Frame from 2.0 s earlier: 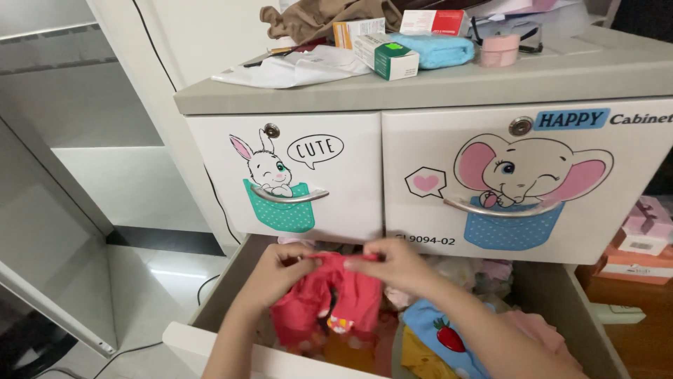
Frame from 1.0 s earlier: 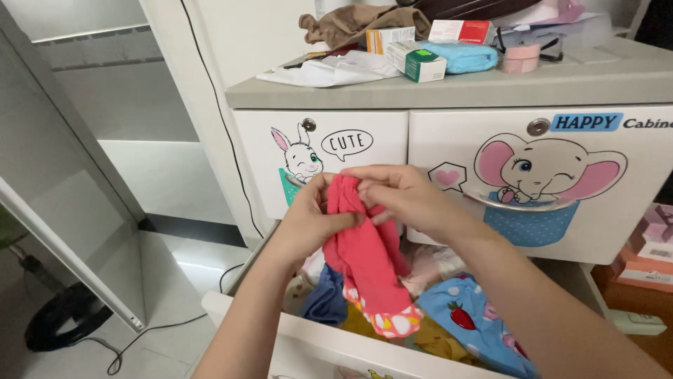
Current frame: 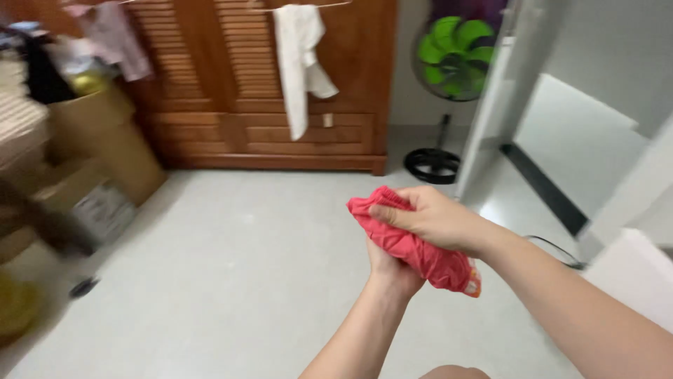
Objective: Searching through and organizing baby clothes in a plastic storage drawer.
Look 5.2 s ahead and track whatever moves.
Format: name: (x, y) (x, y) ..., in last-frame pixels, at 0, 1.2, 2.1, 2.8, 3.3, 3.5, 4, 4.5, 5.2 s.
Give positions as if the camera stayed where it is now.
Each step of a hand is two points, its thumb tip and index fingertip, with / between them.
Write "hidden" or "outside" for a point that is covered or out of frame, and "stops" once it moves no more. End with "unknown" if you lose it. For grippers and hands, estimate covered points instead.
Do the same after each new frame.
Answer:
coral red shorts with dotted cuffs: (415, 244) outside (140, 339) (426, 184) hidden hidden hidden hidden hidden
stack of clothes with coral ruffled top: hidden hidden outside (389, 225) outside hidden hidden hidden hidden
right hand: (371, 210)/(369, 219) outside (103, 346)/(118, 315) (426, 157)/(423, 148) unknown

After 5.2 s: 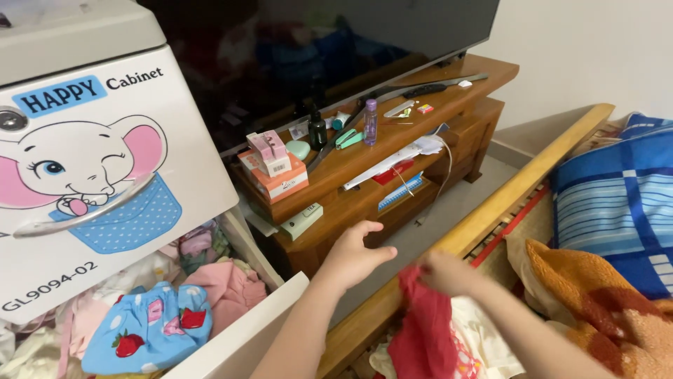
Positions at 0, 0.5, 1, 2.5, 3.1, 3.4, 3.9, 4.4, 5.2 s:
coral red shorts with dotted cuffs: (424, 321) (389, 245) (369, 246) (380, 245) (344, 218) (345, 211) (419, 309) (409, 342) (419, 359)
left hand: (395, 251)/(378, 226) (369, 198)/(379, 202) (356, 206)/(367, 208) (361, 202)/(347, 190) (293, 205)/(338, 185) (293, 199)/(332, 178) (341, 208)/(342, 213) (331, 196)/(319, 195) (285, 220)/(282, 211)
right hand: (421, 281)/(411, 276) (403, 218)/(396, 211) (414, 219)/(407, 211) (381, 212)/(375, 214) (331, 190)/(319, 198) (348, 194)/(358, 178) (420, 285)/(419, 273) (413, 333)/(418, 285) (399, 340)/(401, 312)

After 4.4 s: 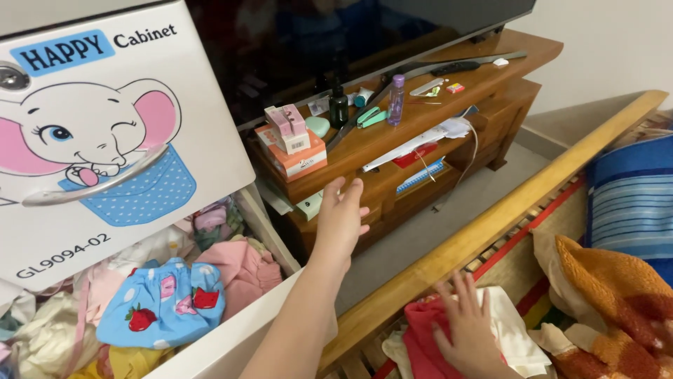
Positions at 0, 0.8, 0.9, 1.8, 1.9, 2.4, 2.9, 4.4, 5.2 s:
coral red shorts with dotted cuffs: (429, 335) (437, 351) (441, 350) hidden hidden hidden hidden hidden hidden
left hand: (358, 180)/(343, 178) (308, 203)/(304, 193) (311, 210)/(309, 200) outside outside outside outside outside outside
right hand: (433, 326)/(442, 278) (417, 331)/(420, 303) (417, 330)/(422, 302) (73, 276)/(61, 269) outside outside outside/(118, 369) outside outside

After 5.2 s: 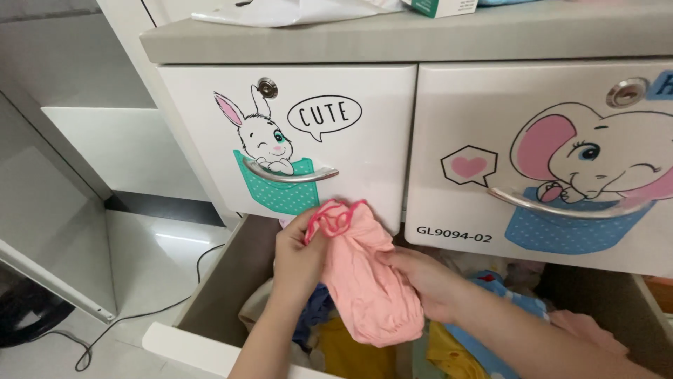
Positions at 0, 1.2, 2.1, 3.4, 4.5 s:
light pink shorts with dark pink trim: (365, 274) (254, 236) (306, 263) (315, 267) (284, 273)
periwinkle blue shorts: (313, 311) (313, 311) (375, 295) (391, 273) (346, 272)
left hand: (333, 227)/(339, 212) (235, 224)/(238, 233) (302, 237)/(310, 237) (306, 251)/(295, 237) (357, 267)/(360, 246)
right hand: (379, 256)/(361, 255) (346, 285)/(324, 264) (379, 250)/(366, 267) (408, 239)/(392, 248) (368, 230)/(343, 237)

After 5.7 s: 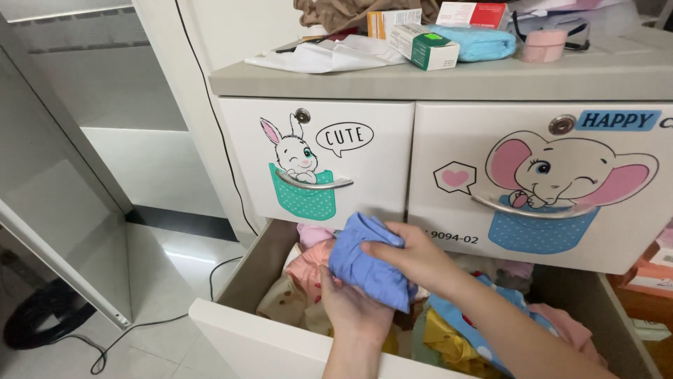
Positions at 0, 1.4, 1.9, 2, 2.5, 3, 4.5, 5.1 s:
periwinkle blue shorts: (370, 261) (333, 275) (323, 274) (325, 275) (323, 275) (324, 267) stops
yellow shorts: (391, 342) (354, 332) (339, 334) (359, 332) (475, 277) (578, 314) outside outside
bunch of cream, gray, purple and brown clothes: hidden hidden hidden hidden (403, 237) (484, 262) (513, 318) (513, 318)
left hand: (322, 264)/(361, 237) (332, 265)/(332, 241) (321, 267)/(314, 247) (320, 268)/(312, 252) (319, 265)/(310, 245) (404, 301)/(394, 242) outside outside
right hand: (363, 248)/(364, 242) (372, 350)/(386, 340) (344, 346)/(337, 334) (351, 340)/(353, 333) (466, 239)/(450, 230) (548, 251)/(522, 235) outside outside

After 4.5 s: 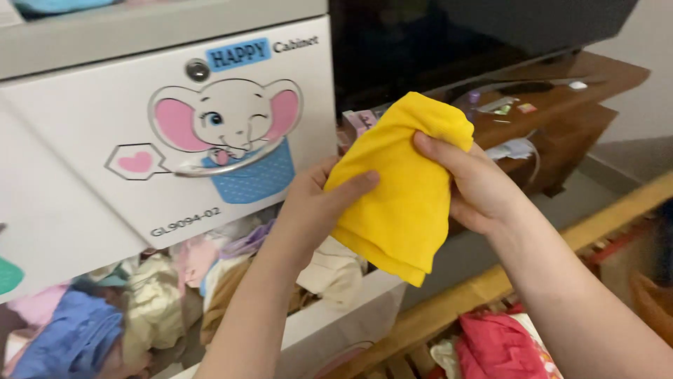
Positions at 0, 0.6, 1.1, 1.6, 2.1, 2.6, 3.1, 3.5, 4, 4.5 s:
yellow shorts: (400, 187) (493, 215) (490, 235) (494, 234) (492, 237) (474, 278) (306, 268) (90, 278) (127, 304) (136, 300)
cream and yellow shirt: (534, 332) (534, 332) (558, 357) (569, 313) (601, 272) (510, 236) (338, 203) (163, 231) (188, 277) (199, 278)
folded white and blue garment: outside outside outside outside outside outside outside outside outside (82, 354)
left hand: (375, 180)/(372, 172) (469, 202)/(475, 193) (476, 212)/(481, 202) (480, 205)/(484, 200) (479, 211)/(486, 206) (471, 226)/(484, 212) (271, 184)/(298, 160) (81, 280)/(104, 260) (152, 364)/(160, 350) (82, 348)/(94, 337)
right hand: (422, 136)/(402, 125) (523, 175)/(502, 163) (529, 334)/(554, 317) (582, 294)/(565, 294) (625, 243)/(591, 238) (485, 217)/(476, 204) (319, 193)/(309, 174) (99, 199)/(103, 228) (152, 246)/(160, 267) (164, 247)/(168, 272)

